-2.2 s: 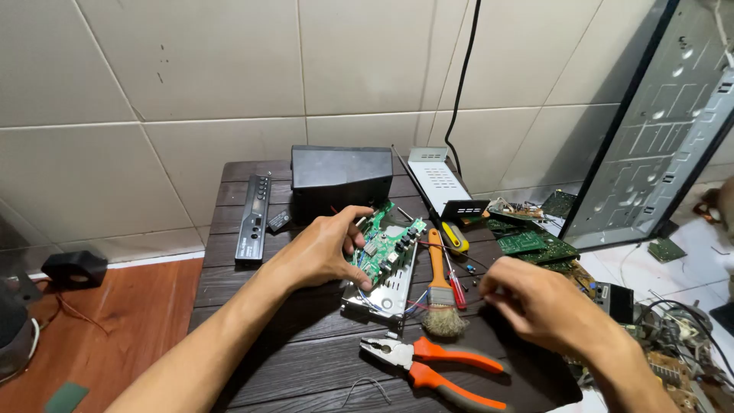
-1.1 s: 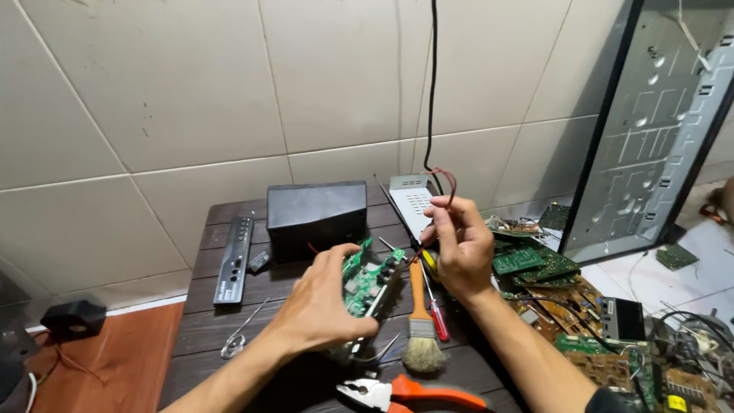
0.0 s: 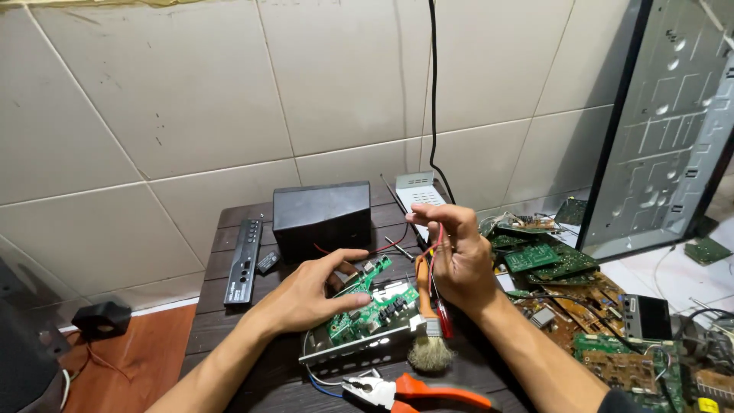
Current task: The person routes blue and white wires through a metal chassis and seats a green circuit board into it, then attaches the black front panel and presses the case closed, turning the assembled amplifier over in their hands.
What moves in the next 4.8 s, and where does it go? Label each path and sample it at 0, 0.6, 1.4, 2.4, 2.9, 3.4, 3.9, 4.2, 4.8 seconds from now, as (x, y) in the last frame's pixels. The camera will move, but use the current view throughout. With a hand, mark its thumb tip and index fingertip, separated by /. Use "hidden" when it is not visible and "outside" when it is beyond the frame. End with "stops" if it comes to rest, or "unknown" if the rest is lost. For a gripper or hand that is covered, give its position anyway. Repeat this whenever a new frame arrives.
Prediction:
green circuit board: (367, 310) (363, 312) (348, 280) (379, 211) (396, 195) (393, 203) (375, 218) (363, 230) (358, 238)
red and black speaker wire: (422, 233) (376, 237) (392, 213) stops
blue and white wires: (310, 369) (310, 369) (291, 346) (324, 244) (313, 229) (344, 236) (338, 250) (327, 264) (323, 268)
left hand: (365, 302)/(363, 256) (359, 294)/(355, 268) (343, 257)/(343, 243) (346, 257)/(347, 247) (311, 233)/(326, 249) (336, 246)/(343, 254) (331, 240)/(336, 229) (343, 250)/(342, 234) (341, 249)/(343, 236)
right hand: (436, 218)/(427, 216) (358, 152)/(356, 151) (374, 231)/(374, 241) (396, 211)/(404, 219) (413, 199)/(418, 203) (413, 202)/(412, 205) (399, 212)/(394, 212) (386, 226)/(382, 229) (381, 231)/(376, 236)

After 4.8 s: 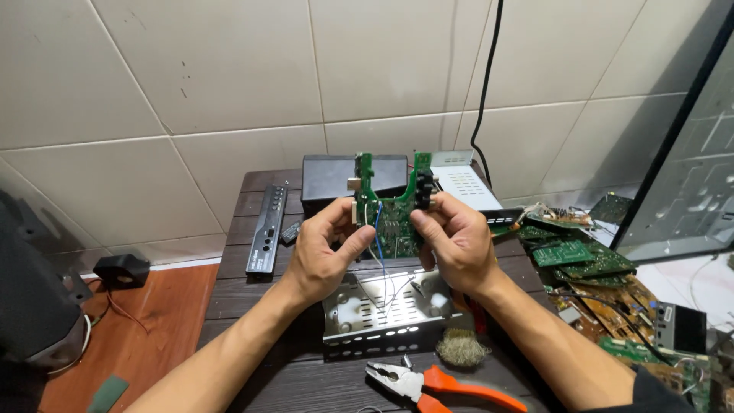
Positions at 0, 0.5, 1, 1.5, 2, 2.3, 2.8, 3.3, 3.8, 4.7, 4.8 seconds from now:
green circuit board: (391, 218) (376, 232) (355, 211) (352, 209) (352, 210) (354, 208) (313, 189) (315, 181) (319, 186) (339, 199) (339, 201)
blue and white wires: (376, 250) (360, 269) (357, 259) (369, 248) (361, 256) (364, 254) (354, 249) (374, 229) (376, 233) (390, 230) (393, 230)
left hand: (373, 228)/(375, 214) (359, 213)/(381, 190) (335, 203)/(348, 183) (328, 198)/(344, 181) (324, 193)/(340, 172) (308, 197)/(338, 176) (264, 184)/(283, 161) (322, 187)/(282, 153) (328, 191)/(293, 155) (345, 208)/(324, 164) (336, 200)/(325, 167)
right hand: (417, 213)/(411, 218) (402, 226)/(395, 220) (363, 287)/(382, 266) (389, 255)/(387, 247) (371, 283)/(372, 252) (378, 272)/(378, 271) (378, 299)/(381, 299) (378, 284)/(376, 277) (372, 285)/(364, 275) (389, 281)/(377, 271) (390, 279)/(378, 270)

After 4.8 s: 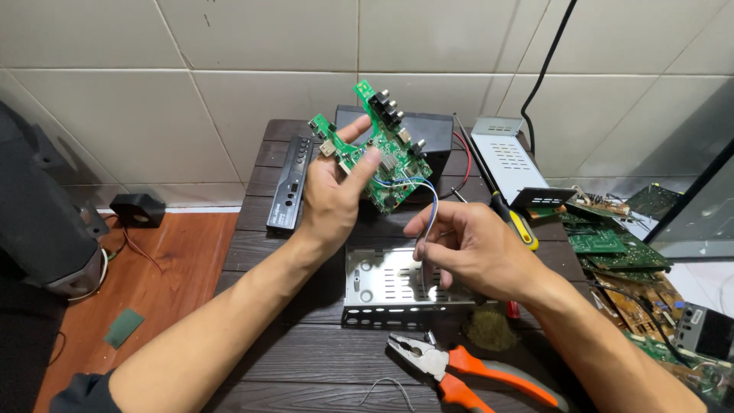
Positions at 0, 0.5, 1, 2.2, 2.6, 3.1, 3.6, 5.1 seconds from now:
green circuit board: (381, 159) (383, 161) (386, 168) (387, 170) (388, 171) (388, 170) (388, 172) (388, 179)
perforated metal chassis tray: (405, 286) (405, 286) (405, 286) (405, 286) (405, 286) (405, 286) (405, 286) (413, 303)
blue and white wires: (434, 198) (435, 198) (435, 204) (437, 203) (438, 203) (434, 208) (431, 213) (431, 233)
left hand: (379, 158)/(368, 120) (332, 134)/(370, 116) (360, 144)/(382, 129) (361, 143)/(386, 131) (363, 145)/(386, 131) (362, 144)/(386, 131) (362, 144)/(387, 132) (404, 185)/(388, 142)
right hand: (425, 252)/(412, 240) (427, 251)/(414, 242) (428, 255)/(414, 245) (434, 252)/(418, 241) (437, 254)/(420, 243) (432, 262)/(420, 254) (430, 271)/(420, 263) (444, 297)/(438, 296)

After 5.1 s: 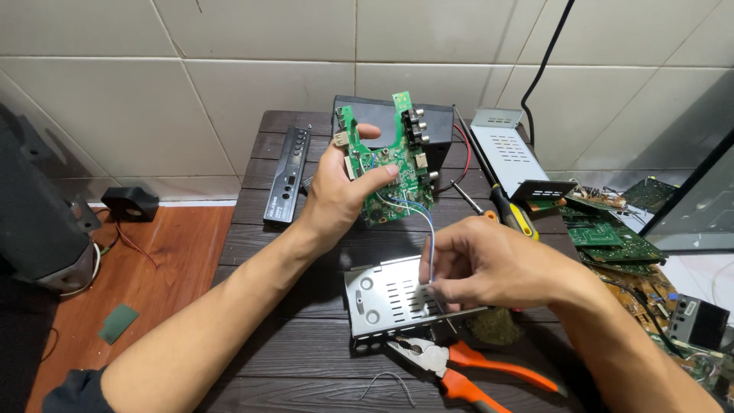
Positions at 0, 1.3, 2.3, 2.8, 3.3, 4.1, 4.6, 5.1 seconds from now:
green circuit board: (385, 172) (392, 179) (414, 211) (396, 198) (394, 243) (391, 250) (392, 248) (397, 251)
perforated metal chassis tray: (411, 298) (411, 301) (408, 290) (405, 276) (408, 273) (410, 281) stops
blue and white wires: (429, 227) (438, 237) (466, 233) (460, 211) (444, 211) (451, 224) (460, 280) (487, 309)
left hand: (402, 179)/(384, 134) (393, 185)/(386, 148) (422, 233)/(422, 181) (402, 214)/(401, 168) (398, 250)/(391, 215) (400, 255)/(381, 227) (396, 256)/(389, 230) (392, 262)/(394, 233)
right hand: (443, 292)/(436, 292) (453, 311)/(457, 312) (451, 291)/(457, 300) (453, 279)/(453, 277) (469, 286)/(472, 279) (451, 291)/(462, 300) (484, 312)/(485, 307) (546, 364)/(555, 361)

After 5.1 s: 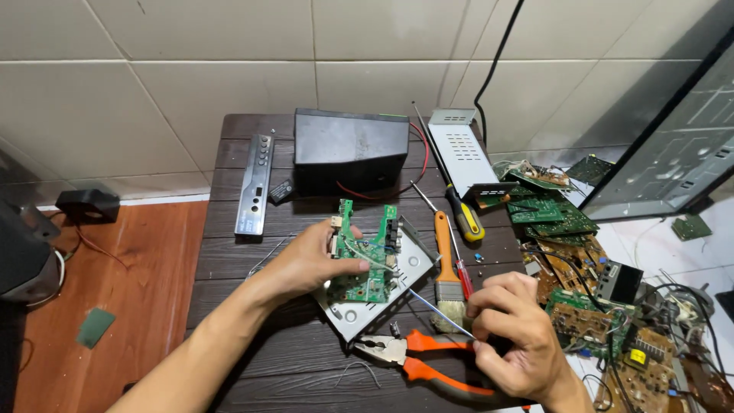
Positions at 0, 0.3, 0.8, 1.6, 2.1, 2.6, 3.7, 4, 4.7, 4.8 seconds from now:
green circuit board: (365, 262) (367, 264) (370, 276) (367, 285) stops
blue and white wires: (436, 310) (446, 311) (453, 312) (457, 308) (442, 311) (451, 322) (412, 294) stops
left hand: (361, 272)/(361, 245) (359, 252)/(362, 224) (362, 264)/(371, 228) (352, 260)/(362, 237) (354, 258)/(361, 239) (355, 253)/(363, 241) (354, 255)/(359, 239) stops
right hand: (478, 349)/(484, 347) (490, 345)/(495, 345) (506, 346)/(509, 348) (493, 350)/(498, 342) (483, 330)/(488, 322) (438, 278)/(430, 271) (424, 307)/(425, 296) (424, 309)/(426, 290) (420, 309)/(424, 296) (419, 311)/(419, 297)

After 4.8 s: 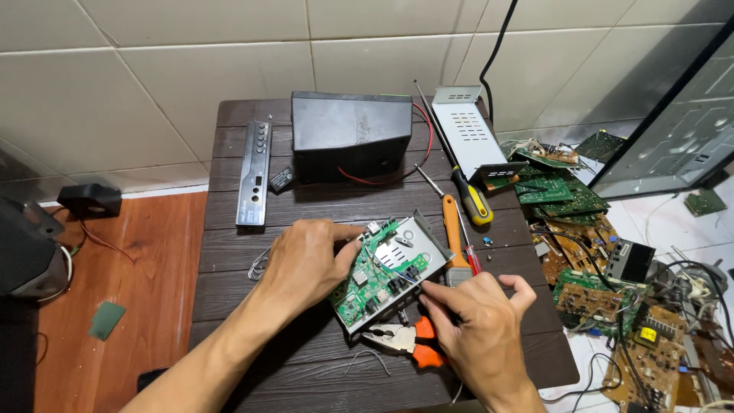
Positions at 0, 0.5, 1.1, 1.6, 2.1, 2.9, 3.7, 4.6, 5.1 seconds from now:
green circuit board: (370, 278) (371, 279) (373, 280) (369, 278) (375, 280) (374, 273) (362, 273) (361, 257) (361, 259)
perforated metal chassis tray: (388, 273) (389, 275) (391, 276) (385, 274) (391, 274) (389, 268) (378, 274) (372, 260) (373, 262)
blue and white wires: (417, 288) (427, 296) (437, 306) (452, 332) (452, 332) (452, 332) (434, 327) (406, 309) (408, 310)
left hand: (355, 243)/(358, 227) (354, 244)/(358, 228) (357, 246)/(360, 230) (356, 241)/(360, 231) (366, 246)/(368, 240) (377, 333)/(350, 228) (340, 318)/(329, 244) (341, 266)/(342, 236) (336, 279)/(342, 239)
right hand: (423, 302)/(422, 287) (438, 311)/(441, 310) (457, 325)/(462, 324) (432, 278)/(432, 271) (434, 271)/(433, 270) (429, 285)/(428, 276) (380, 238)/(376, 227) (390, 224)/(386, 214) (393, 222)/(387, 210)

